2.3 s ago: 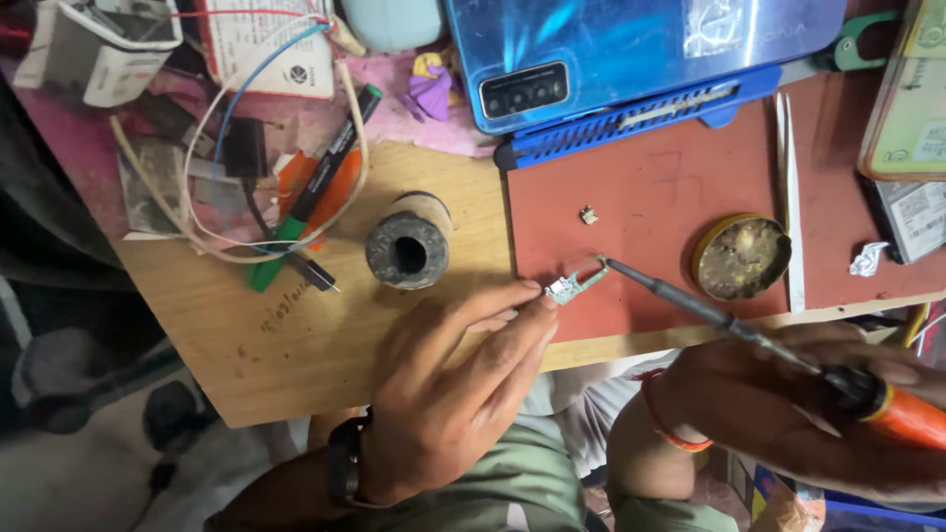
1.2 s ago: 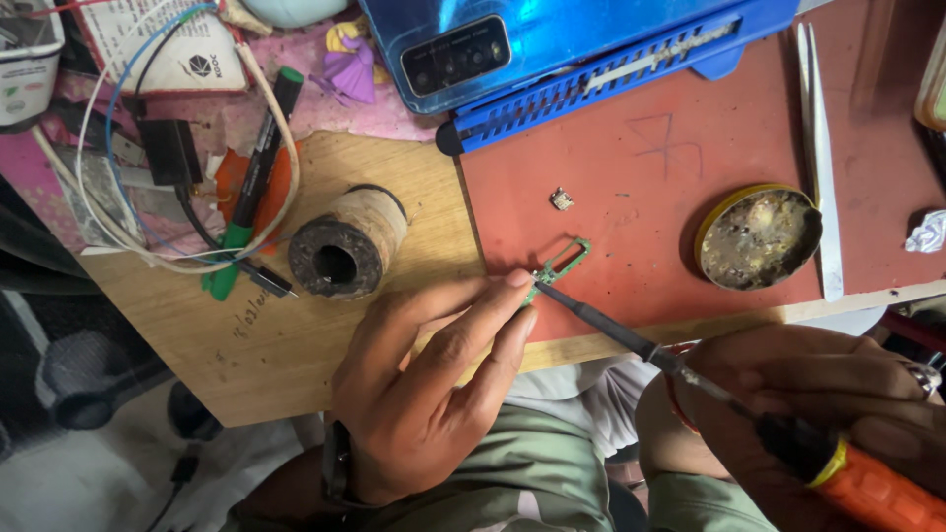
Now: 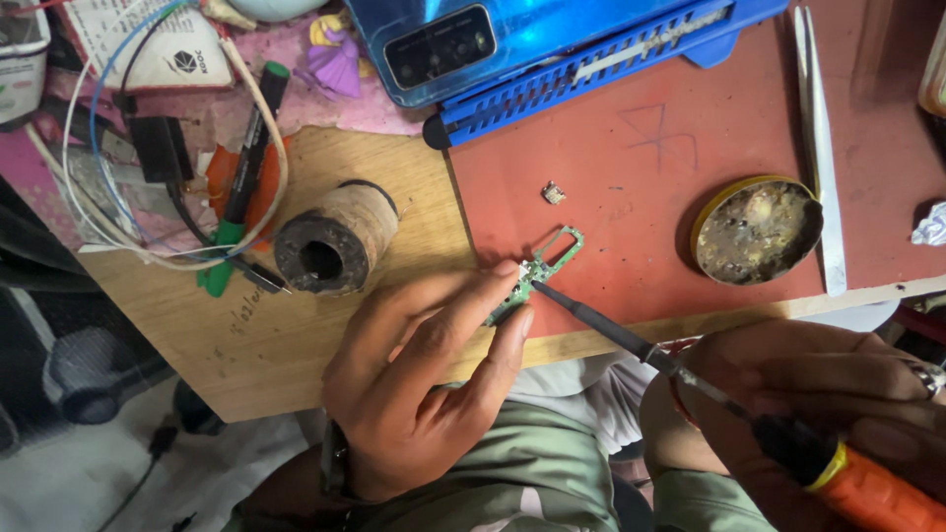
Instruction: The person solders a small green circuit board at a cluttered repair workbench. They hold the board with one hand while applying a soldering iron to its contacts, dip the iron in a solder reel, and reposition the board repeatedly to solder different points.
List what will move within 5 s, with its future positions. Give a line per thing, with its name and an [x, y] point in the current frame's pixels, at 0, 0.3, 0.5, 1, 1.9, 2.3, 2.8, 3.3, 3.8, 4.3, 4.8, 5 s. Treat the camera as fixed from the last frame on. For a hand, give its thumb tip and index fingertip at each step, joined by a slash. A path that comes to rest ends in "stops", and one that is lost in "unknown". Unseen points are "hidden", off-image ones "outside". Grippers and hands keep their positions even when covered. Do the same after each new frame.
orange and yellow soldering iron: [803, 451] [794, 450] [787, 449] [800, 456] [788, 455] [789, 456] [788, 457] [791, 457] [784, 457] stops
right hand: [796, 443]/[810, 435] [736, 399]/[778, 409] [737, 421]/[775, 425] [785, 442]/[804, 424] [774, 439]/[800, 430] [770, 434]/[799, 429] [764, 433]/[794, 430] [764, 432]/[796, 434] [759, 430]/[791, 434] [757, 429]/[791, 437] [767, 433]/[800, 439] [757, 432]/[805, 442]

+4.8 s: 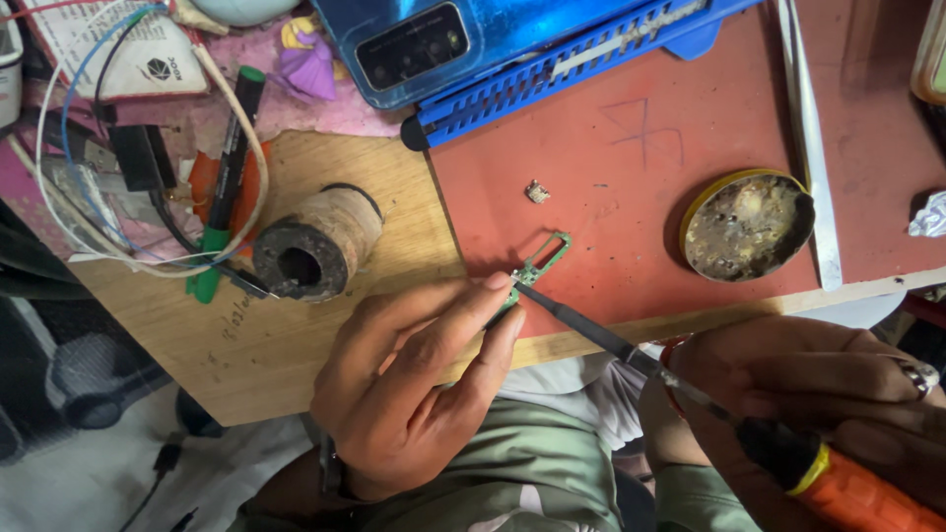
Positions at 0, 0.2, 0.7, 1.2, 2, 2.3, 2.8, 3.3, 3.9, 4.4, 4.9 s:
orange and yellow soldering iron: [782, 452] [781, 454] [775, 452] [780, 451] [767, 453] [769, 455] [851, 455] [893, 402] [712, 312] [772, 278] [768, 283]
left hand: [511, 300]/[493, 271] [511, 302]/[493, 274] [510, 301]/[492, 272] [510, 306]/[492, 271] [508, 304]/[490, 276] [505, 307]/[486, 280] [504, 315]/[485, 277] [511, 318]/[497, 283] [515, 311]/[496, 272] [525, 314]/[504, 277] [527, 314]/[506, 274]
right hand: [770, 426]/[804, 432] [759, 425]/[809, 435] [729, 404]/[780, 410] [744, 465]/[743, 398] [731, 415]/[786, 425] [723, 417]/[764, 423] [783, 420]/[821, 430] [838, 413]/[900, 415] [764, 371]/[838, 384] [869, 335]/outside [916, 375]/outside

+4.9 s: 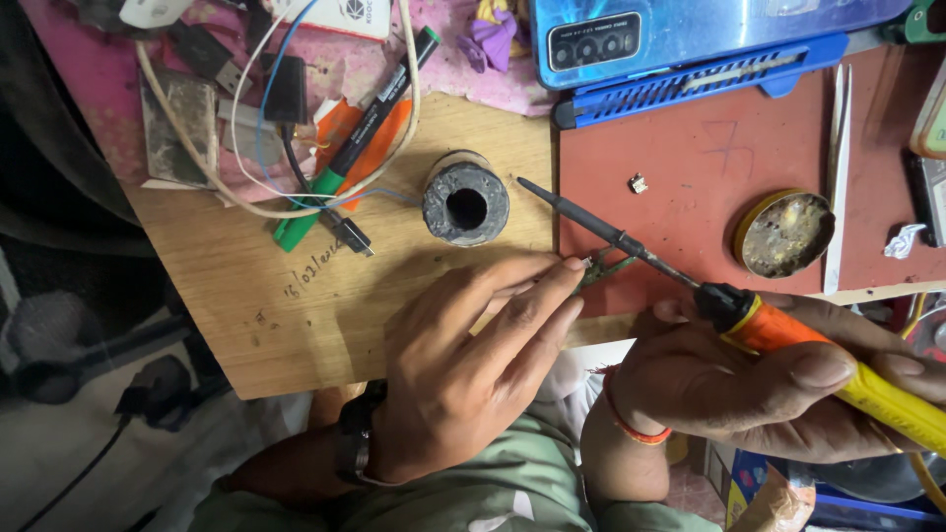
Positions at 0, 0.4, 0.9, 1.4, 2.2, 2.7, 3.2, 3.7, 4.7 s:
small green circuit board: [591, 272] [593, 269] [595, 248] [588, 249] stops
orange and yellow soldering iron: [727, 307] [772, 328] [818, 402] [781, 412] [770, 419] [766, 419] [756, 422] stops
left hand: [573, 301]/[571, 259] [573, 296]/[574, 258] [563, 277]/[575, 238] [562, 275]/[564, 240] [558, 277]/[561, 245] [557, 276]/[558, 245] stops
right hand: [837, 382]/[918, 360] [789, 351]/[933, 407] [866, 390]/outside [855, 402]/outside [868, 348]/[867, 312] [789, 341]/[748, 318] [773, 357]/[723, 338] [764, 365]/[708, 356] [795, 399]/[710, 371]

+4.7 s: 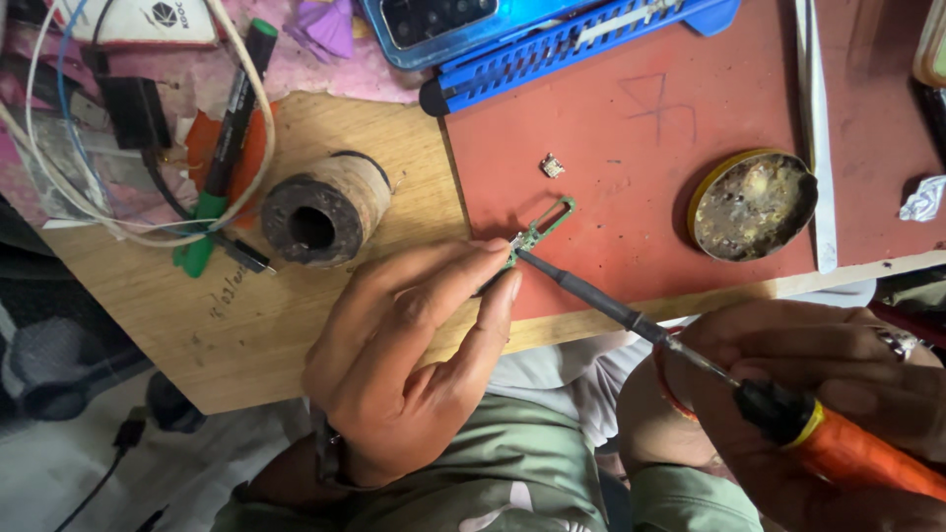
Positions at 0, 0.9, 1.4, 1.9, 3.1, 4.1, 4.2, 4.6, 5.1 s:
orange and yellow soldering iron: [778, 411] [776, 409] [775, 408] outside [786, 401] [795, 417] [794, 417] stops
right hand: [827, 381]/[730, 350] [818, 376]/[737, 348] [811, 321]/[779, 289] outside [887, 348]/[934, 322] [843, 331]/[809, 312] [838, 337]/[804, 318] [818, 364]/[776, 346] [794, 374]/[752, 359]

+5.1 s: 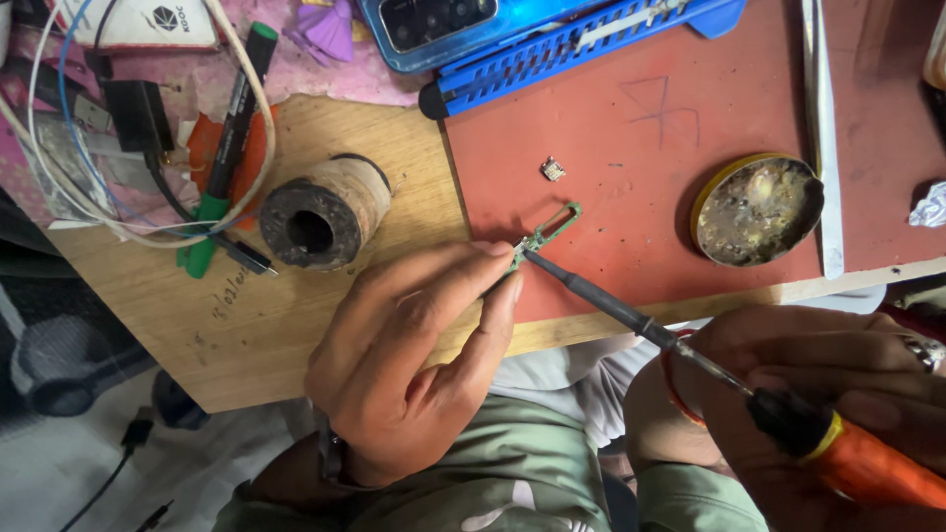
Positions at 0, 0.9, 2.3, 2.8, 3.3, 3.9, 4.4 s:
small green circuit board: [532, 242] [529, 243] [504, 229] [562, 236] [619, 229] [658, 134] [644, 143]
orange and yellow soldering iron: [794, 421] [781, 425] outside outside outside outside [856, 391]
left hand: [508, 268]/[489, 244] [507, 273]/[486, 247] [492, 254]/[471, 222] [539, 261]/[538, 217] [589, 262]/[597, 217] [632, 170]/[618, 132] [613, 180]/[600, 140]
right hand: [801, 375]/[758, 360] [823, 390]/[749, 362] outside outside outside outside [844, 377]/[868, 348]

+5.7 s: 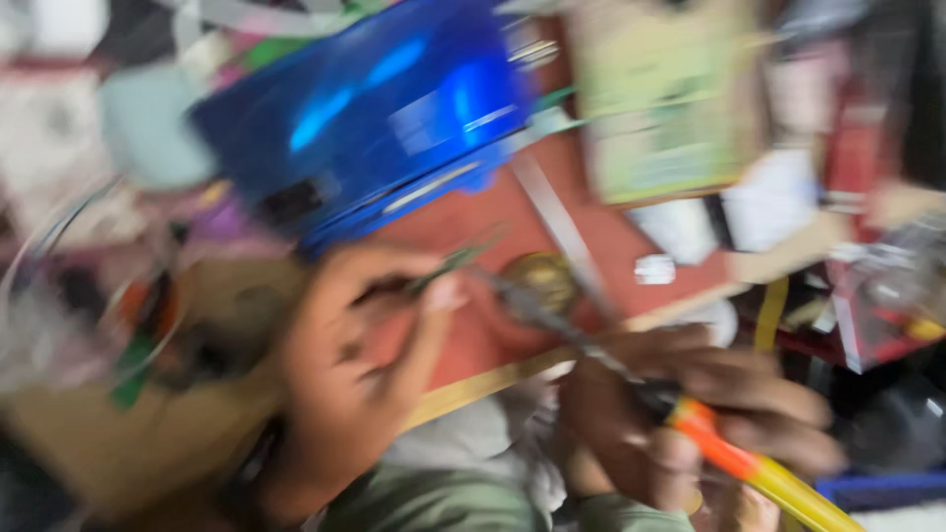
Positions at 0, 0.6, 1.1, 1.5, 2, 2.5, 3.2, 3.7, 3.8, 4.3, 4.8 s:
small green circuit board: [451, 262] [466, 264] [478, 267] [464, 280] [461, 281] [461, 280] [458, 286] stops
orange and yellow soldering iron: [661, 400] [643, 324] [691, 356] [673, 412] [662, 411] [651, 410] [666, 421] [672, 427] [673, 425] [666, 428] [667, 431]
left hand: [432, 303]/[415, 277] [617, 295]/[626, 271] [459, 311]/[454, 281] [440, 315]/[438, 283] [439, 317]/[434, 284] [439, 317]/[434, 286] [434, 318]/[428, 290] stops
right hand: [707, 428]/[749, 419] [674, 401]/[762, 433] [731, 379]/[753, 359] [744, 424]/[737, 406] [705, 438]/[699, 406] [708, 415]/[692, 406] [716, 350]/[737, 428] [700, 373]/[728, 434] [697, 378]/[713, 416] [701, 439]/[707, 448] [709, 431]/[705, 441]

